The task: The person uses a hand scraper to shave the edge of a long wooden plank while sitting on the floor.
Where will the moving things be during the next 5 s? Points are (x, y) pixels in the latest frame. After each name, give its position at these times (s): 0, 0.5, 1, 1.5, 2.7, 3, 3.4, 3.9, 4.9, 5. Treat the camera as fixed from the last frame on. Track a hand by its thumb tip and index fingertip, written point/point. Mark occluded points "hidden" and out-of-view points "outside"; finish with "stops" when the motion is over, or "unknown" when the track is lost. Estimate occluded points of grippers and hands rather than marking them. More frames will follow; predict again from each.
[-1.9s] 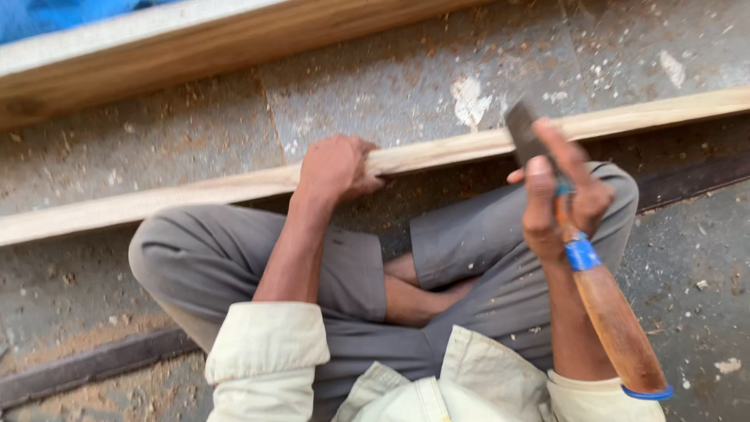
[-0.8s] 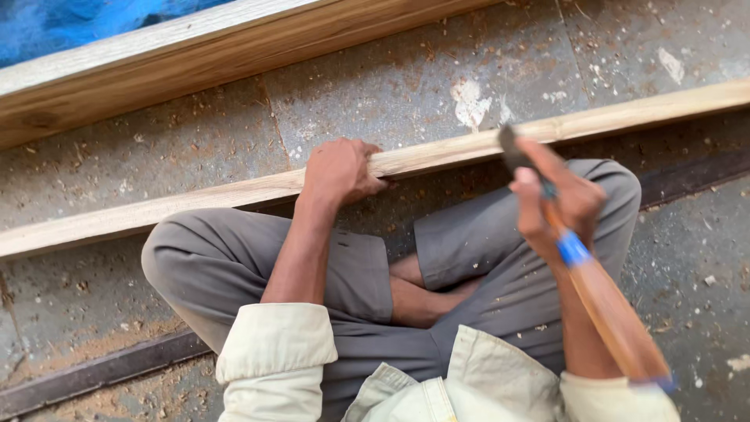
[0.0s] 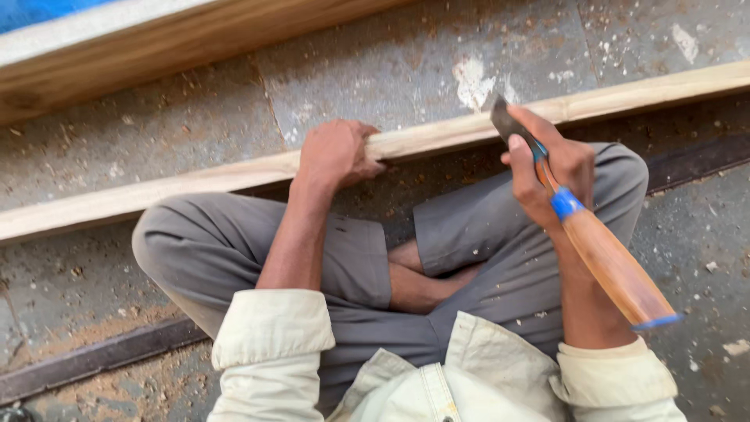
wide chisel scraper with wooden handle and blue band: (566, 205) (581, 229) (592, 249) (582, 225) (609, 230) (597, 229) (603, 229) (610, 249) (579, 209) (600, 220)
right hand: (530, 141)/(532, 111) (542, 141)/(543, 107) (553, 143)/(559, 109) (543, 139)/(543, 107) (572, 121)/(581, 88) (551, 128)/(554, 96) (561, 138)/(564, 105) (563, 145)/(568, 113) (545, 148)/(546, 118) (563, 133)/(562, 104)

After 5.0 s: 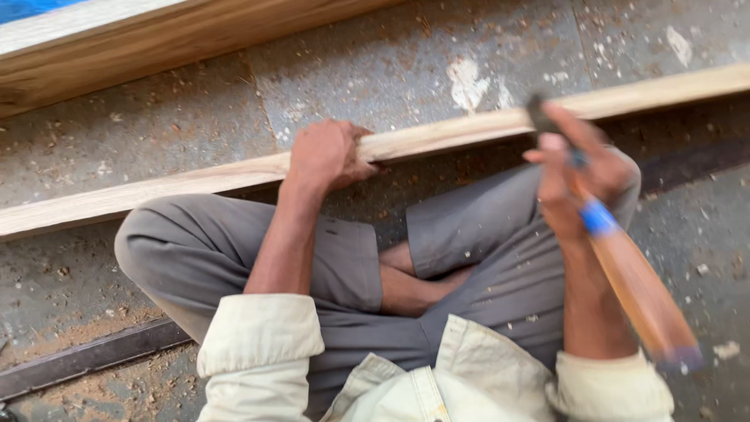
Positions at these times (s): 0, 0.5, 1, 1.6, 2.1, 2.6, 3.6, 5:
wide chisel scraper with wooden handle and blue band: (596, 219) (589, 216) (607, 225) (621, 233) (605, 227) (581, 211) (601, 221) (592, 250)
left hand: (373, 165)/(370, 126) (373, 167)/(367, 128) (370, 171)/(366, 135) (371, 178)/(367, 139) (372, 170)/(368, 127) (374, 170)/(368, 136) (374, 174)/(363, 136) (365, 174)/(359, 138)
right hand: (561, 130)/(560, 100) (555, 146)/(555, 117) (565, 129)/(566, 103) (566, 143)/(567, 113) (567, 129)/(564, 99) (545, 141)/(546, 110) (566, 135)/(571, 97) (558, 154)/(567, 124)

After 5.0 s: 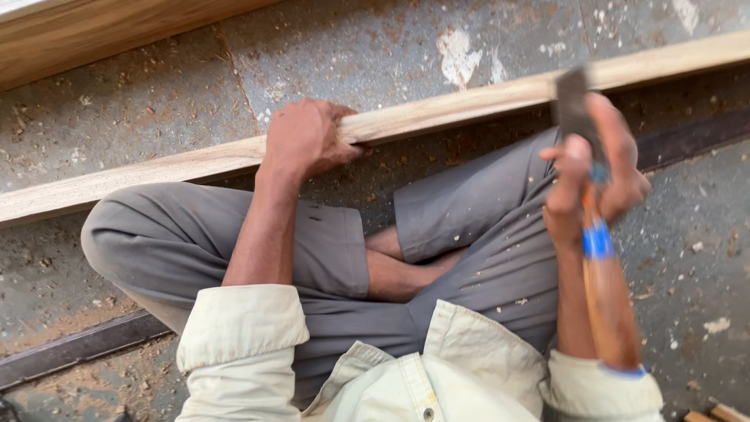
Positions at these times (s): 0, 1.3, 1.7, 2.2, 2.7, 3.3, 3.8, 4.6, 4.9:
wide chisel scraper with wooden handle and blue band: (596, 234) (619, 203) (617, 214) (611, 227) (614, 197) (620, 218) (622, 222) stops
long thin pale wooden plank: (355, 128) (361, 131) (355, 136) (353, 131) (350, 128) (344, 136) stops
right hand: (564, 131)/(575, 97) (568, 112)/(572, 81) (585, 119)/(593, 82) (582, 134)/(593, 97) (581, 114)/(587, 87) (598, 103)/(610, 68) (601, 107)/(611, 75) (602, 107)/(611, 74) (592, 121)/(600, 86)

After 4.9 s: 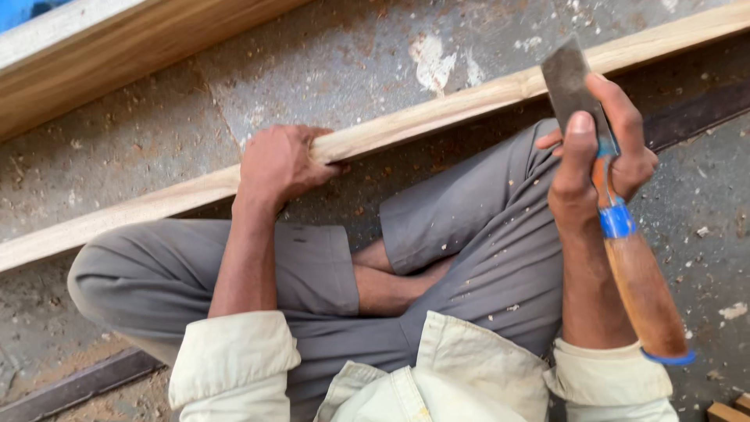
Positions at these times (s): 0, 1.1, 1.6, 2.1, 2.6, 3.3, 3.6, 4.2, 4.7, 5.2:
wide chisel scraper with wooden handle and blue band: (615, 216) (612, 199) (636, 199) (643, 201) (661, 213) (648, 203) (651, 204) (502, 255) (449, 220) (461, 262)
long thin pale wooden plank: (328, 148) (329, 148) (330, 144) (328, 149) (331, 151) (344, 148) (319, 161) (241, 185) (237, 185) (244, 181)
left hand: (341, 171)/(330, 134) (343, 172)/(331, 136) (342, 172)/(332, 130) (341, 168)/(329, 130) (350, 174)/(331, 127) (458, 131)/(443, 114) (400, 152)/(386, 133) (317, 183)/(296, 158) (314, 180)/(302, 151) (316, 186)/(305, 162)
right hand: (570, 112)/(575, 73) (556, 107)/(557, 73) (579, 94)/(580, 57) (600, 84)/(606, 46) (603, 114)/(607, 75) (624, 115)/(630, 90) (620, 118)/(628, 89) (420, 167)/(416, 132) (385, 159)/(374, 128) (385, 170)/(373, 141)

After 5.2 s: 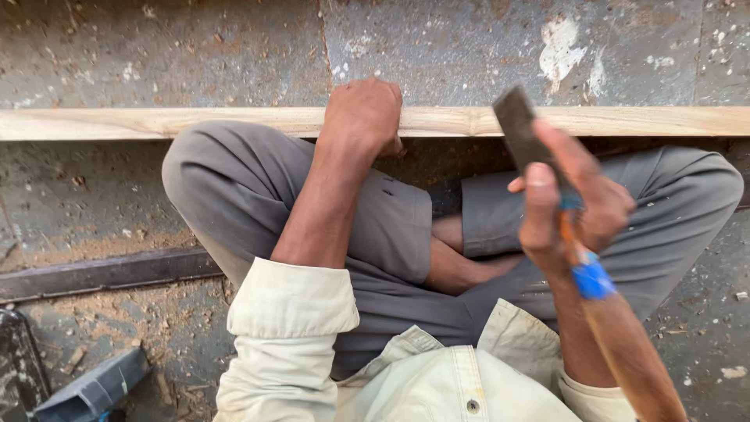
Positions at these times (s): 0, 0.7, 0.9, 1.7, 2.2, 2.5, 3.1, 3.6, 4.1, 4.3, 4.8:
wide chisel scraper with wooden handle and blue band: (591, 277) (577, 262) (595, 277) (600, 261) (596, 257) (599, 274) (599, 278) (597, 270) (599, 267) (588, 246) (589, 260)
left hand: (389, 151)/(383, 123) (390, 141)/(387, 111) (392, 147)/(384, 118) (389, 149)/(383, 116) (390, 147)/(383, 114) (388, 149)/(381, 119) (384, 149)/(380, 122) (388, 146)/(382, 113) (386, 139)/(383, 108) (389, 141)/(386, 109) (391, 146)/(383, 114)
right hand: (527, 161)/(529, 128) (529, 165)/(527, 127) (529, 170)/(528, 135) (547, 135)/(551, 90) (555, 144)/(564, 105) (545, 157)/(549, 123) (551, 156)/(560, 121) (535, 141)/(541, 104) (550, 153)/(559, 116) (539, 154)/(544, 125) (538, 172)/(540, 138)

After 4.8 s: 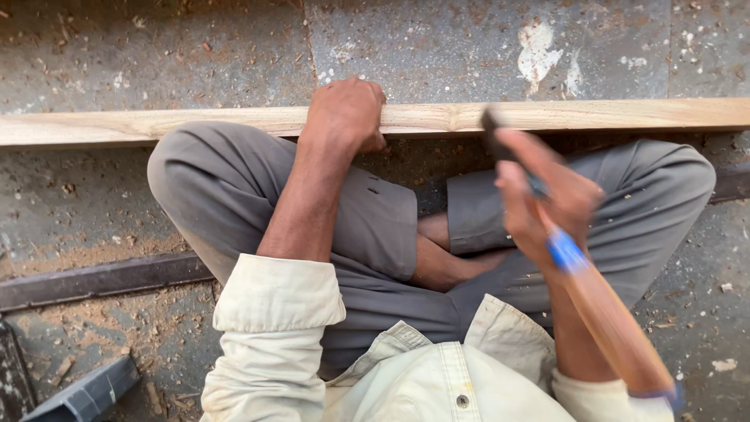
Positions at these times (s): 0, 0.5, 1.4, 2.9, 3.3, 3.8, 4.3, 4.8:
wide chisel scraper with wooden handle and blue band: (566, 252) (600, 260) (577, 224) (605, 270) (594, 230) (589, 220) (631, 257) (635, 273)
left hand: (377, 149)/(368, 119) (375, 152)/(370, 120) (373, 147)/(371, 116) (371, 148)/(366, 117) (373, 144)/(371, 111) (372, 147)/(370, 117) (393, 419)/(389, 409) (418, 399)/(413, 401)
right hand: (515, 170)/(516, 137) (532, 153)/(533, 120) (535, 134)/(536, 109) (555, 162)/(564, 135) (549, 139)/(556, 106) (553, 142)/(554, 110) (577, 148)/(581, 122) (587, 152)/(599, 116)

